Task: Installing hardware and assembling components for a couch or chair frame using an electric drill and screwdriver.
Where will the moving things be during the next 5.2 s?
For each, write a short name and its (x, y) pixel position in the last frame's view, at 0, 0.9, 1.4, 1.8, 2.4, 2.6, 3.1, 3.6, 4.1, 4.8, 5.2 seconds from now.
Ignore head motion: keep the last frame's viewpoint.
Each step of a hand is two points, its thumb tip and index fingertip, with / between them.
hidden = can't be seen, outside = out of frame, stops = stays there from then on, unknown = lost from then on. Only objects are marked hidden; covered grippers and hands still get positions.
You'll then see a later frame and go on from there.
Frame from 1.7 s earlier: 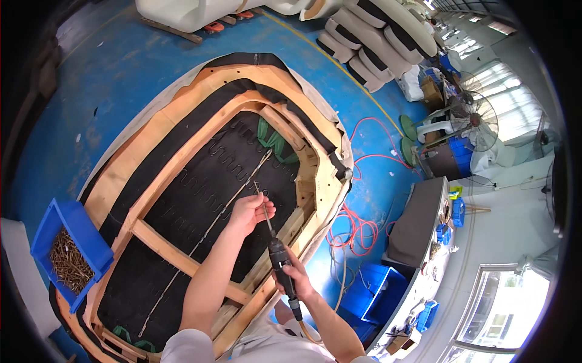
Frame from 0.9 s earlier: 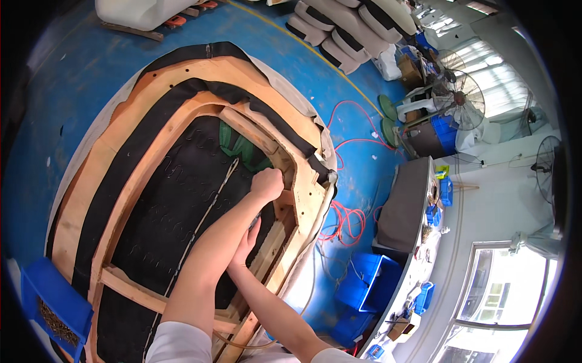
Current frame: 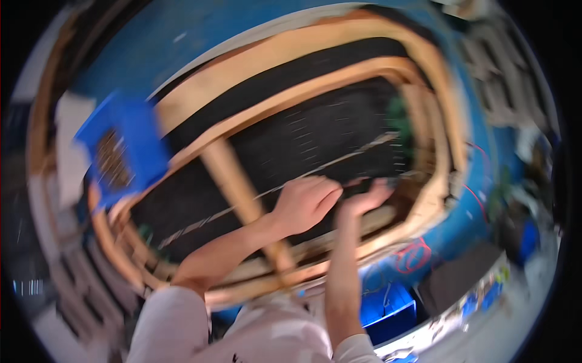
black power drill: (358, 187) (347, 178) (338, 177) (336, 174) (335, 177) (335, 178) (336, 178) (345, 175) stops
yellow-handled screwdriver: hidden (194, 301) (453, 144) (466, 132) (459, 136) (457, 135) (420, 140) (415, 142) (409, 144) (420, 142) (424, 141)
left hand: (328, 189)/(323, 187) (186, 310)/(181, 298) (449, 152)/(458, 137) (472, 128)/(469, 120) (463, 131)/(462, 123) (462, 139)/(453, 128) (422, 146)/(415, 134) (411, 144)/(412, 136) (404, 144)/(405, 137) (417, 142)/(416, 135) (422, 140)/(420, 133)
right hand: (374, 177)/(380, 173) (346, 169)/(361, 174) (334, 168)/(349, 173) (331, 167)/(346, 172) (328, 170)/(344, 172) (328, 170)/(344, 173) (330, 171)/(346, 174) (342, 167)/(360, 173) stops

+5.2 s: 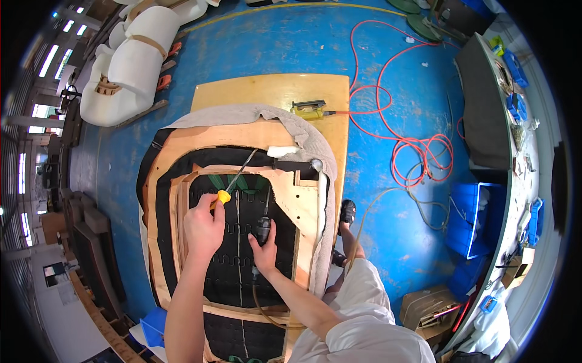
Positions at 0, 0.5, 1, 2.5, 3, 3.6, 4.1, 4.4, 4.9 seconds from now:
yellow-handled screwdriver: (226, 193) (230, 190) (231, 190) (233, 189) (232, 189) (232, 190) (234, 193) (235, 204) (237, 208)
left hand: (219, 201)/(216, 197) (224, 199)/(220, 200) (227, 201)/(222, 199) (231, 198)/(226, 200) (229, 199)/(223, 202) (229, 200)/(224, 198) (231, 204)/(226, 203) (235, 215)/(230, 208) (236, 219)/(230, 211)

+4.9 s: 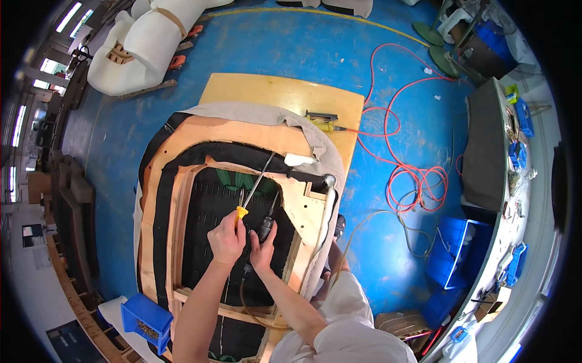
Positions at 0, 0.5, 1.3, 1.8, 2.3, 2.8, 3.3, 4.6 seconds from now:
yellow-handled screwdriver: (243, 209) (238, 211) (233, 212) (232, 211) (231, 210) (233, 209) (227, 208) (204, 231)
right hand: (252, 232)/(275, 222) (253, 232)/(275, 221) (254, 229)/(276, 218) (255, 226)/(279, 216) (255, 224)/(278, 215) stops

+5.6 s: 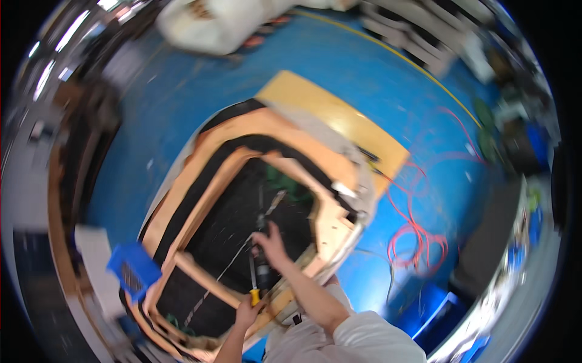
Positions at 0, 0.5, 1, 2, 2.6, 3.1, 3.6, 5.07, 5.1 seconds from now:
black power drill: (261, 250) (286, 221) (306, 294) (259, 299) (217, 312) (189, 292) (177, 291) stops
yellow-handled screwdriver: (255, 289) (122, 335) stops
long brass screw: hidden hidden hidden (177, 261) (141, 290) (146, 232) (127, 245) (136, 267) (136, 267)
left hand: (266, 300)/(258, 297) (155, 283)/(157, 283) (151, 263)/(149, 261) (206, 252)/(211, 248) (167, 276)/(172, 278) (181, 218)/(187, 226) (161, 224)/(168, 232) (167, 299)/(174, 321) (167, 299)/(174, 321)
right hand: (263, 233)/(274, 221) (277, 221)/(277, 208) (294, 301)/(301, 275) (258, 311)/(256, 282) (217, 318)/(210, 298) (183, 288)/(195, 265) (165, 293)/(178, 272) (173, 291)/(186, 272) (176, 293)/(186, 273)

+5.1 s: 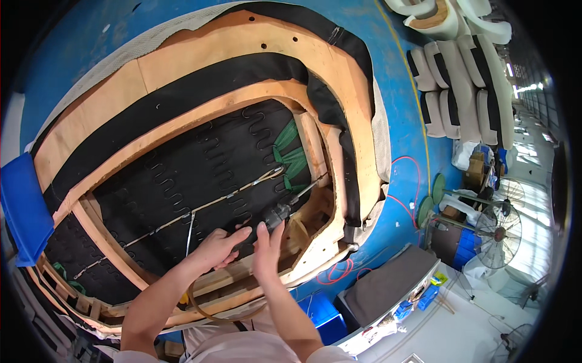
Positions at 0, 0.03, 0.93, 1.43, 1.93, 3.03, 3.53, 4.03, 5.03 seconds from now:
black power drill: (259, 227) (258, 227) (271, 228) (266, 228) (272, 228) (273, 226) (276, 225) (278, 223) (284, 215)
left hand: (250, 229)/(234, 257) (249, 229)/(233, 257) (254, 229)/(238, 255) (254, 229)/(239, 258) (256, 228)/(242, 257) (259, 224)/(244, 253) (263, 223)/(246, 252) (265, 221)/(248, 248) (271, 212)/(254, 241)
right hand: (263, 224)/(279, 211) (263, 228)/(277, 212) (382, 170)/(394, 163) (378, 169)/(390, 163) stops

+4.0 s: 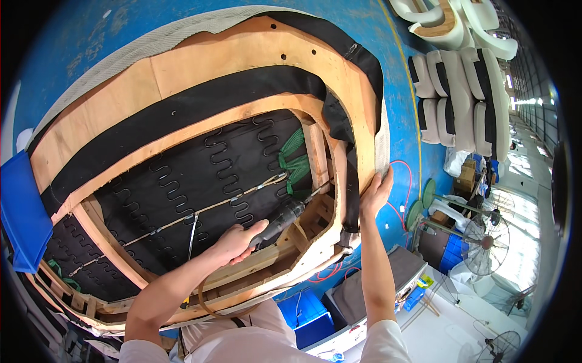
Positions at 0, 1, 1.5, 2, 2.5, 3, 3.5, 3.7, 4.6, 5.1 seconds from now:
black power drill: (278, 223) (284, 215) (295, 199) (305, 211) (381, 295) (358, 310) (289, 288) (274, 290) (280, 277) (311, 238)
long brass screw: hidden hidden hidden hidden hidden hidden hidden (191, 245) (252, 199) (305, 127)
left hand: (265, 221)/(248, 248) (271, 212)/(254, 241) (280, 192)/(267, 223) (300, 260)/(290, 246) (259, 146)/(259, 141) (228, 169)/(228, 165) (124, 262)/(128, 263) (200, 250)/(204, 250) (249, 207)/(252, 213) (308, 137)/(312, 150)

